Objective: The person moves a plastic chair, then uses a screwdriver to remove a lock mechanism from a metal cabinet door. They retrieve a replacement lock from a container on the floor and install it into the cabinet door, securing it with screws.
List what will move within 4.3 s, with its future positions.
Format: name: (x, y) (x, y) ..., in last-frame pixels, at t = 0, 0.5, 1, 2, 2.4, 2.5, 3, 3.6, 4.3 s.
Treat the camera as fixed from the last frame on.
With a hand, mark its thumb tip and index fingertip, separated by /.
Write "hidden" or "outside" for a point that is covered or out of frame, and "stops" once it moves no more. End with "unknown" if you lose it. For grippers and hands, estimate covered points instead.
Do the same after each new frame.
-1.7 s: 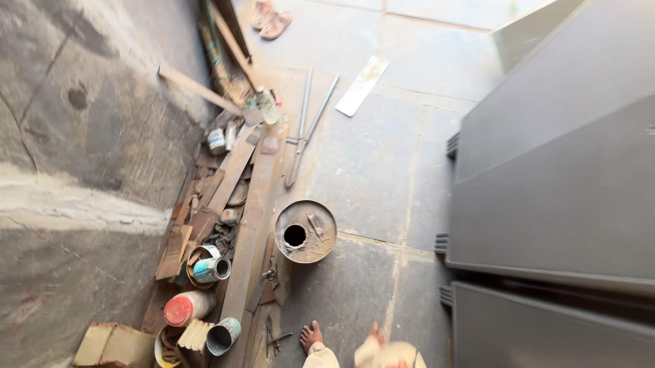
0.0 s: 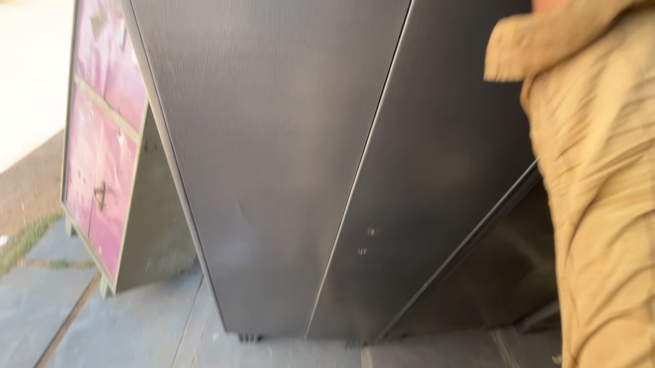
grey and cream metal cabinet door: hidden hidden (468, 290) (521, 311) (514, 306) (516, 307) (508, 295) (510, 298) (503, 313)
left hand: (207, 355)/(203, 349) (291, 351)/(290, 344) (404, 329)/(407, 317) (476, 321)/(469, 325) (479, 325)/(472, 329) (478, 324)/(471, 324) (479, 326)/(470, 317) (476, 318)/(467, 318) (482, 322)/(474, 327)

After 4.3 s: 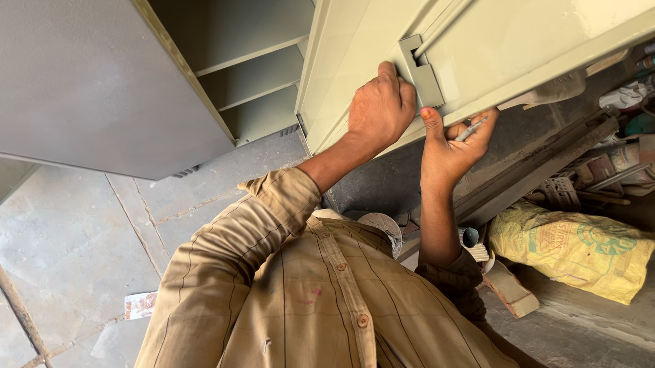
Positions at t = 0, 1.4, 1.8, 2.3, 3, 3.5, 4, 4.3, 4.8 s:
metal screwdriver: (467, 133) (469, 134) (473, 138) (474, 143) (474, 145) (496, 142) (503, 138) (507, 140) (514, 142)
grey and cream metal cabinet door: (430, 56) (423, 76) (421, 73) (416, 58) (423, 69) (420, 79) (415, 72) (404, 77) (392, 85)
left hand: (403, 81)/(394, 89) (385, 86)/(389, 101) (365, 126)/(362, 123) (368, 124)/(363, 124) (369, 119)/(371, 130) (381, 118)/(378, 125) (378, 116)/(382, 126) (380, 117)/(382, 123) (374, 114)/(377, 122)
right hand: (425, 108)/(467, 100) (429, 107)/(469, 104) (431, 114)/(479, 103) (434, 118)/(469, 111) (435, 119)/(471, 112) (461, 115)/(520, 107) (467, 108)/(528, 97) (473, 108)/(535, 99) (480, 110)/(554, 106)

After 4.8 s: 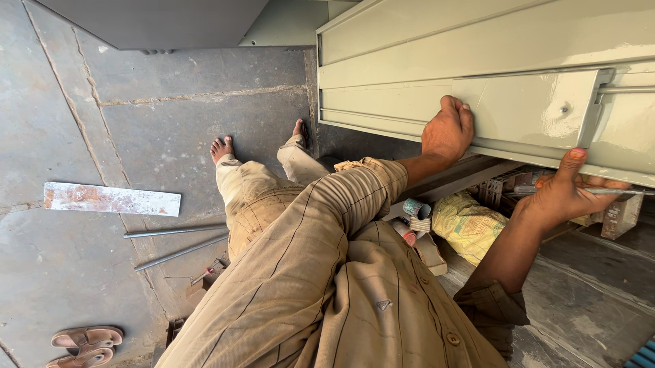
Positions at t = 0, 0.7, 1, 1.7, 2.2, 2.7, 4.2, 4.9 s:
metal screwdriver: (583, 190) (581, 184) (569, 176) (567, 176) (568, 178) (571, 181) (489, 209) outside
grey and cream metal cabinet door: (491, 77) (604, 59) outside (611, 62) (559, 77) (538, 81) (654, 34) (654, 34)
cream rectangular lock cover: (532, 108) (532, 108) (532, 108) (532, 108) (532, 108) (521, 111) (448, 137) outside
left hand: (466, 104)/(458, 110) (460, 102)/(446, 102) (452, 97)/(436, 100) (451, 96)/(436, 105) (448, 97)/(434, 107) (418, 90)/(424, 95) (368, 90)/(379, 62) (250, 74)/(268, 71)
right hand: (575, 151)/(631, 174) (560, 145)/(593, 156) (550, 139)/(578, 145) (553, 136)/(565, 152) (551, 137)/(575, 148) (552, 140)/(579, 150) (511, 191)/(488, 178) outside

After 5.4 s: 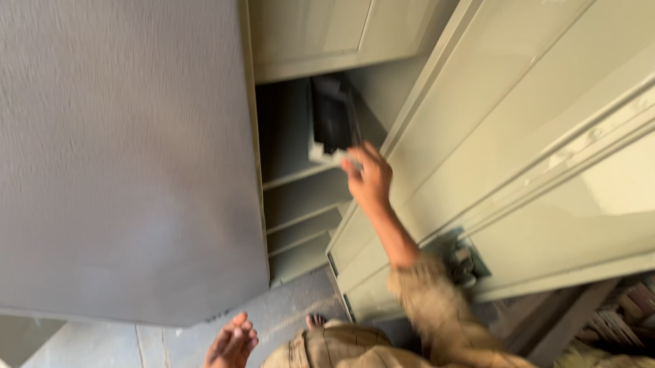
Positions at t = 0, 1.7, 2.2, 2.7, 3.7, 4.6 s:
metal screwdriver: (354, 162) hidden (362, 289) outside outside outside
grey and cream metal cabinet door: (491, 174) (491, 174) (491, 174) (430, 287) (314, 269) (314, 269)

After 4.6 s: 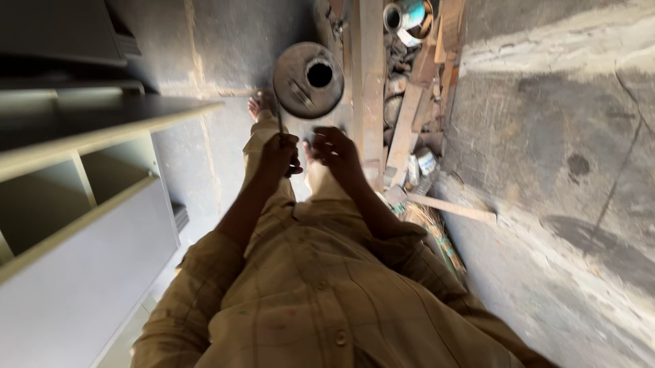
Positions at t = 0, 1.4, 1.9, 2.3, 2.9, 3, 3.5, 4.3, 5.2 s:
curved chrome door handle: hidden hidden (329, 26) (365, 25) (435, 35) (434, 41) (382, 80) (202, 257) (165, 275)
left hand: (295, 141)/(297, 140) (316, 71)/(305, 83) (299, 48)/(300, 47) outside/(365, 5) (399, 17)/(412, 11) (398, 10)/(406, 19) (340, 59)/(354, 49) (155, 251)/(176, 255) (130, 258)/(164, 245)
right hand: (318, 148)/(316, 133) (318, 5)/(317, 1) (342, 16)/(341, 17) (385, 35)/(375, 36) (495, 29)/(466, 24) (498, 29)/(467, 27) (460, 42)/(423, 62) (207, 228)/(211, 241) (101, 286)/(148, 277)

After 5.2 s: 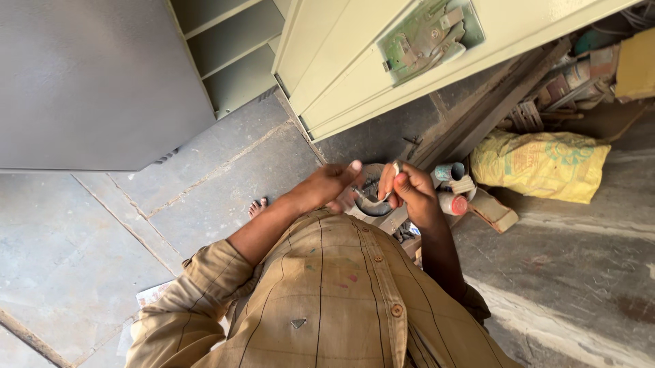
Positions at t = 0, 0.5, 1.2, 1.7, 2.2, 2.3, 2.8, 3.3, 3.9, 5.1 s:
grey and cream metal cabinet door: (399, 51) (399, 51) (399, 51) (450, 18) outside outside outside outside outside outside
curved chrome door handle: (383, 199) (374, 201) (431, 180) (466, 141) (441, 94) (431, 80) (412, 43) (349, 42) (331, 24) (374, 5)
left hand: (361, 170)/(360, 184) (359, 178)/(351, 197) (387, 153)/(368, 123) (465, 88)/(430, 35) (429, 86)/(421, 35) (416, 86)/(410, 33) (368, 93)/(353, 41) (332, 93)/(331, 69) (347, 84)/(343, 56) (362, 66)/(366, 19)
right hand: (401, 172)/(391, 191) (392, 184)/(381, 199) (456, 151)/(443, 164) (491, 110)/(478, 122) (462, 57)/(456, 61) (452, 33)/(446, 45) outside/(429, 9) outside/(366, 14) outside outside

